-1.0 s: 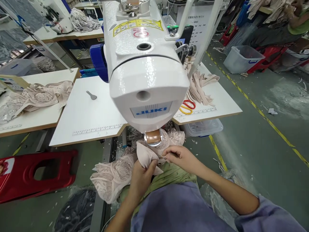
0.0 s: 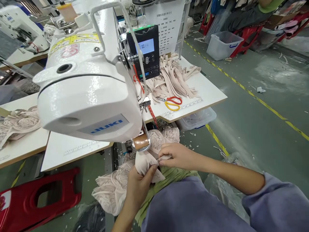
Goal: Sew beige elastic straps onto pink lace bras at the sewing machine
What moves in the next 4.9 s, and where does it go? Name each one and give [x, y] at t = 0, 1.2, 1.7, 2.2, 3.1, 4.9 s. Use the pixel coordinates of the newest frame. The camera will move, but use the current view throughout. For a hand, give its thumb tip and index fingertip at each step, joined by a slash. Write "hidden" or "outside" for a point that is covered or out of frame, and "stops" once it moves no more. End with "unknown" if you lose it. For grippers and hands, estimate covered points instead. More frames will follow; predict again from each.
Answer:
pink lace bra with strap: [154, 153] [152, 156] [142, 163] [143, 152] [171, 126] [151, 144]
right hand: [159, 163]/[158, 162] [156, 166]/[159, 168] [146, 159]/[147, 159] unknown

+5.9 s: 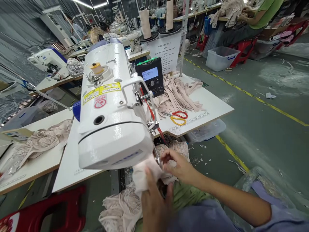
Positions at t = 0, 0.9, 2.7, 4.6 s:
scissors with red and yellow handles: [176, 117] [176, 117] [188, 146] [176, 142]
left hand: [166, 182]/[149, 170] [160, 180]/[162, 191] unknown
right hand: [161, 164]/[161, 159] [164, 179]/[158, 176] [188, 151]/[185, 144] [177, 147]/[174, 140]

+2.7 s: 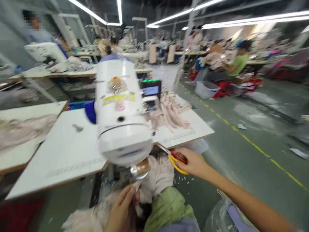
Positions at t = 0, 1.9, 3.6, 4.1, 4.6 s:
pink lace bra with strap: hidden [148, 181] [140, 179] [147, 179] [146, 178]
scissors with red and yellow handles: [175, 158] [167, 152] [169, 131] stops
right hand: [174, 162]/[172, 155] [165, 157]/[163, 151] [142, 151]/[142, 151] unknown

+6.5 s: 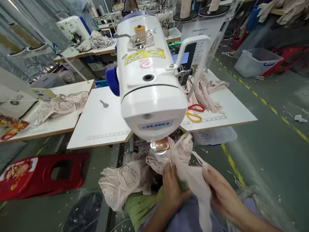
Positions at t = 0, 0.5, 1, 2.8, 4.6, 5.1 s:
pink lace bra with strap: [181, 161] [180, 151] [164, 156] [185, 156] [168, 167] [170, 167]
left hand: [186, 186]/[173, 166] [158, 157]/[161, 151] [104, 192]/[104, 204] [189, 160]/[188, 167] [159, 151]/[163, 145] [159, 149]/[162, 145]

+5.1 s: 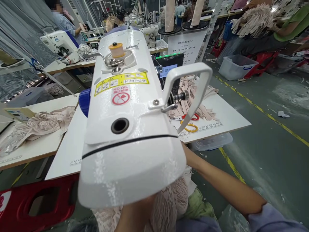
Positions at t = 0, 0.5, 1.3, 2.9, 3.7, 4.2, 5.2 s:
pink lace bra with strap: [170, 198] [172, 185] [172, 184] [171, 186] [173, 185] [174, 186] [187, 198]
left hand: [155, 175]/[158, 168] [152, 180]/[156, 173] [152, 180]/[156, 173] [147, 178]/[148, 167] [148, 178]/[150, 170] [153, 177]/[155, 169] unknown

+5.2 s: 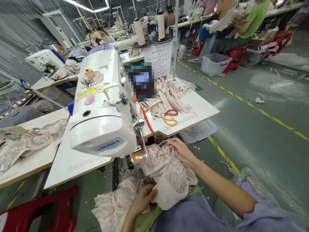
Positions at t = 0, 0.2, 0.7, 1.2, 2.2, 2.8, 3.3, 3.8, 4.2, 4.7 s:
pink lace bra with strap: [167, 174] [164, 174] [158, 171] [154, 163] [150, 167] [151, 164] [154, 161] [156, 167] [156, 165] [155, 163]
right hand: [168, 139]/[172, 140] [192, 125]/[198, 128] [162, 161]/[166, 160] [150, 186]/[152, 186] [152, 195]/[157, 203] [149, 188]/[152, 196] [146, 184]/[148, 191] [150, 170]/[153, 177] [152, 175]/[151, 181] [148, 172]/[147, 174]

